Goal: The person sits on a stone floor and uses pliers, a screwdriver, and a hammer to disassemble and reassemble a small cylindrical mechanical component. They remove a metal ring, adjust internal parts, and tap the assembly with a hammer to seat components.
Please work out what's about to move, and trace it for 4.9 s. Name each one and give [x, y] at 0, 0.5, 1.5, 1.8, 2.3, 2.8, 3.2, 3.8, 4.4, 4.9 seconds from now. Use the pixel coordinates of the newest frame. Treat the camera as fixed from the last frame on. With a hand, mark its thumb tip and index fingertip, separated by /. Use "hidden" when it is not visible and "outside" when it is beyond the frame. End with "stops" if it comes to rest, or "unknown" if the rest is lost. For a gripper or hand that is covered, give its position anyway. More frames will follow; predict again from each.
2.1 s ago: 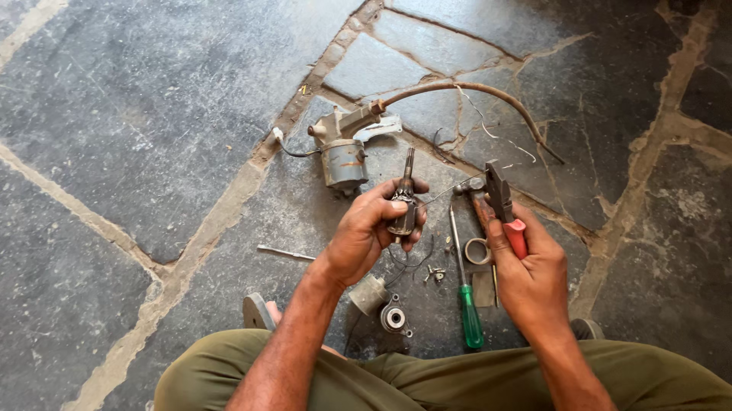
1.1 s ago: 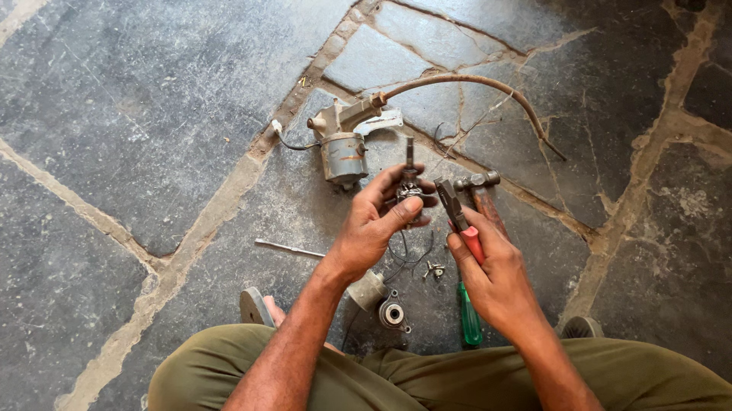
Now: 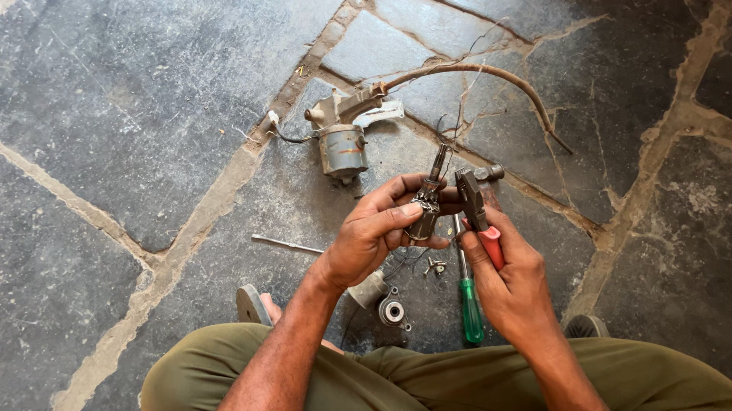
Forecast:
motor armature with shaft: [426, 205] [433, 210] [415, 198] [423, 209] [430, 220] [402, 207] [379, 198] [395, 198] [400, 197] [403, 201]
red-handled pliers: [482, 224] [478, 226] [476, 224] [515, 221] [529, 224] [475, 252] [417, 278] [430, 264] [426, 273] [426, 273]
green-handled screwdriver: [465, 282] [465, 282] [465, 282] [465, 282] [465, 282] [465, 282] [465, 282] [465, 282] [460, 272] [448, 266]
long thin crooked wire: [467, 91] [498, 118] hidden hidden [570, 189] [552, 170] [529, 162] [563, 159] [551, 240] [518, 284]
left hand: [411, 205]/[436, 181] [426, 224]/[445, 188] [429, 210]/[420, 171] [442, 230]/[435, 192] [443, 228]/[448, 202] [424, 214]/[419, 191] [376, 172]/[383, 169] [417, 206]/[406, 178] [407, 209]/[410, 181] [415, 214]/[411, 183]
right hand: [466, 237]/[470, 206] [463, 241]/[469, 210] [477, 232]/[463, 231] [493, 231]/[499, 214] [502, 230]/[520, 213] [466, 254]/[463, 252] [436, 306]/[413, 269] [435, 287]/[446, 266] [454, 310]/[476, 299] [450, 297]/[467, 262]

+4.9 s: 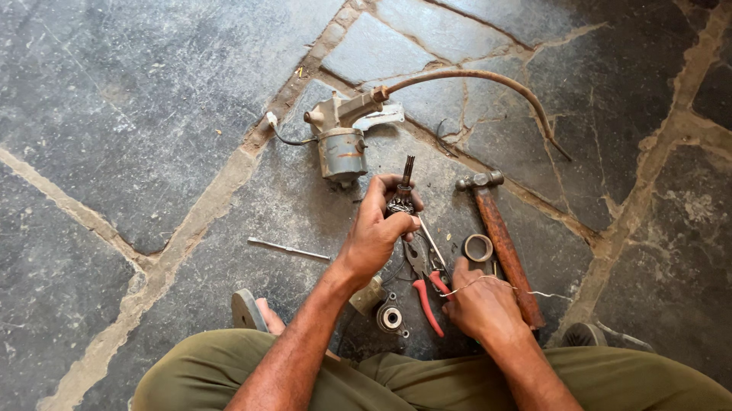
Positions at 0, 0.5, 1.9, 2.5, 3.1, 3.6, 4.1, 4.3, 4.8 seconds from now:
motor armature with shaft: [401, 205] [389, 196] [386, 200] [397, 201] [399, 210] [384, 205] [399, 205] [404, 199] [396, 222]
red-handled pliers: [426, 279] [426, 279] [441, 240] [437, 239] [434, 253] [463, 229] [437, 245] [438, 250] [441, 268]
green-handled screwdriver: [446, 272] [445, 263] [458, 288] stops
long thin crooked wire: [515, 289] [502, 223] [543, 161] [546, 163] [567, 232] [584, 293] stops
left hand: [413, 219]/[409, 187] [410, 209]/[403, 178] [362, 188]/[395, 176] [389, 206]/[409, 188] [378, 199]/[412, 203] [336, 179]/[392, 190] [378, 190]/[410, 193] [413, 210]/[411, 194] [382, 183]/[407, 219]
right hand: [446, 301]/[464, 267] [416, 296]/[433, 272] [441, 255]/[440, 209] [451, 252]/[443, 207] [424, 266]/[426, 250] [449, 236]/[440, 228] [442, 259]/[436, 211] [442, 261]/[437, 214] [427, 275]/[421, 282]

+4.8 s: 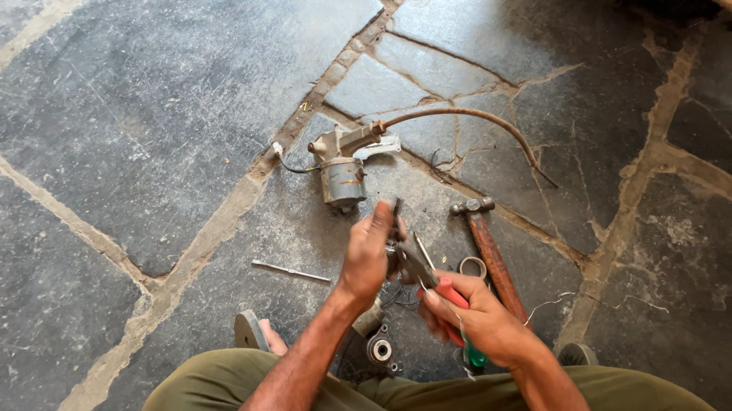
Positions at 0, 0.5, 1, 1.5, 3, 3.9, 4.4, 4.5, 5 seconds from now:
motor armature with shaft: [393, 245] [382, 241] [391, 246] [404, 244] [400, 241] [385, 227] [375, 211] [375, 211] [366, 211]
red-handled pliers: [438, 290] [458, 275] [418, 289] [408, 306] stops
green-handled screwdriver: [451, 308] [451, 308] [451, 308] [441, 302] [439, 295] [470, 253] [428, 272] [420, 274] [413, 274]
left hand: [381, 209]/[404, 242] [349, 198]/[394, 228] [356, 201]/[408, 231] [379, 206]/[419, 225] [374, 201]/[423, 228] [361, 198]/[397, 207] [352, 191]/[390, 192] [354, 189]/[390, 190] [337, 185]/[378, 184]
right hand: [425, 297]/[419, 304] [453, 287]/[453, 285] [420, 299]/[424, 273] [440, 295]/[451, 274] [448, 299]/[456, 281] [493, 261]/[486, 247] [452, 282]/[461, 257] [449, 284]/[458, 257] [449, 292]/[456, 256]

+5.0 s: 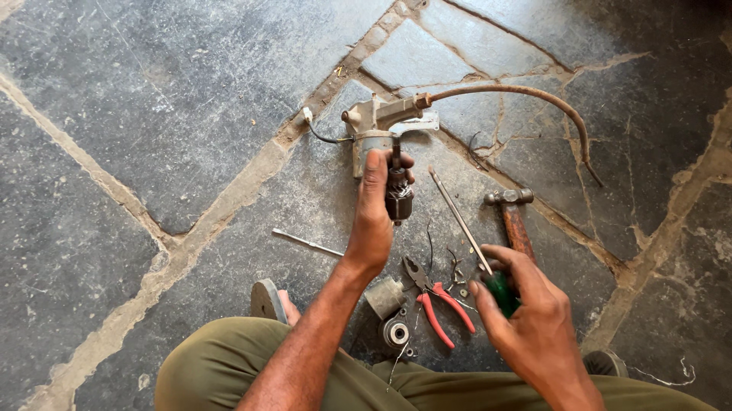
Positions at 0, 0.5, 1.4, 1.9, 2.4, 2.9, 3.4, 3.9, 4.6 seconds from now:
motor armature with shaft: [398, 191] [392, 195] [402, 210] [402, 206] [410, 219] [399, 231] [393, 233] stops
green-handled screwdriver: [489, 274] [493, 291] [493, 300] [482, 292] [512, 287] [476, 297] [457, 307] [452, 301] [458, 301]
left hand: [372, 160]/[413, 163] [367, 155]/[398, 167] [409, 179]/[420, 205] [406, 171]/[422, 191] [422, 239]/[425, 205] [405, 240]/[398, 218] [396, 239]/[389, 217] stops
right hand: [476, 285]/[487, 248] [491, 312]/[491, 267] [495, 325]/[487, 282] [478, 309]/[474, 269] [510, 305]/[513, 268] [482, 323]/[479, 290] [462, 328]/[459, 297] [456, 318]/[448, 286] [460, 312]/[455, 282]

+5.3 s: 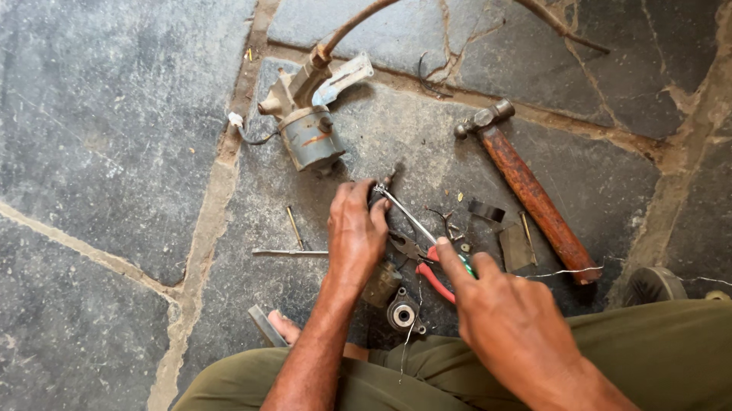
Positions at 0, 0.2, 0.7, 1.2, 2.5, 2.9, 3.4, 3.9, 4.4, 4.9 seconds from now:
motor armature with shaft: [379, 192] [377, 189] [376, 192] [378, 189] [377, 187] [382, 187] [374, 181] [386, 192] [393, 182] [406, 188]
green-handled screwdriver: [453, 253] [450, 248] [449, 253] [451, 252] [441, 258] [453, 256] [439, 253] [466, 225] [432, 215] [432, 215]
roll of black tape: [486, 211] [486, 211] [486, 211] [486, 211] [486, 211] [486, 211] [486, 211] [474, 179] [463, 147] [385, 104]
left hand: [383, 199]/[374, 185] [382, 199]/[369, 181] [382, 199]/[367, 181] [385, 199]/[374, 179] [382, 196]/[368, 181] [385, 199]/[371, 184] [381, 193]/[369, 183] [394, 207]/[366, 179] [418, 185]/[382, 174] [366, 171]/[433, 155]
right hand: [469, 294]/[442, 237] [464, 286]/[442, 234] [460, 279]/[450, 237] [473, 285]/[445, 234] [458, 260]/[449, 232] [459, 253]/[454, 223] [460, 270]/[437, 225] [475, 224]/[478, 203] [443, 303]/[452, 258] [456, 280]/[461, 250]

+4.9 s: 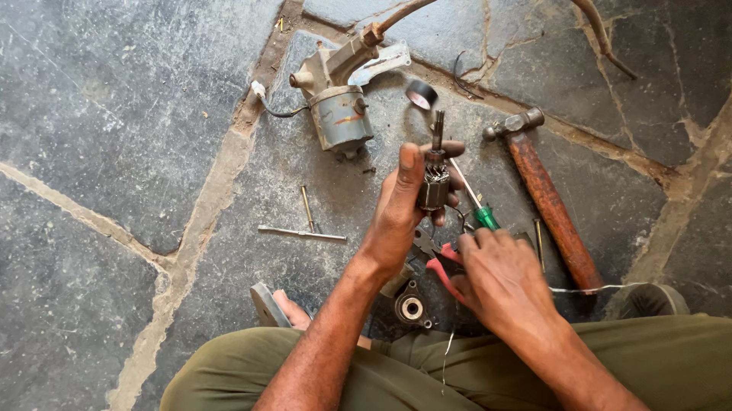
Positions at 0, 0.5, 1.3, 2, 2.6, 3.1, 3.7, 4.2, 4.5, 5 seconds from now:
motor armature with shaft: [433, 180] [442, 188] [435, 182] [399, 165] [399, 159] [397, 166] [410, 174] [413, 181] stops
red-handled pliers: [438, 258] [441, 262] [580, 198] [448, 222] [488, 216] [460, 208] [461, 216] [460, 218] [468, 219] [464, 237]
roll of black tape: [421, 95] [375, 106] stops
left hand: [403, 157]/[458, 152] [393, 165]/[471, 172] [431, 200]/[457, 172] [366, 153]/[413, 146] [369, 157]/[408, 144] [359, 151]/[412, 151] [399, 143]/[430, 162] [411, 144]/[428, 167] [418, 146]/[429, 165] [398, 144]/[430, 169]
right hand: [456, 280]/[465, 251] [447, 293]/[458, 245] [542, 207]/[546, 192] [454, 233]/[470, 172] [475, 221]/[483, 162] [461, 227]/[460, 180] [473, 220]/[461, 172] [451, 233]/[449, 196] [457, 237]/[448, 219] [468, 249]/[451, 256]

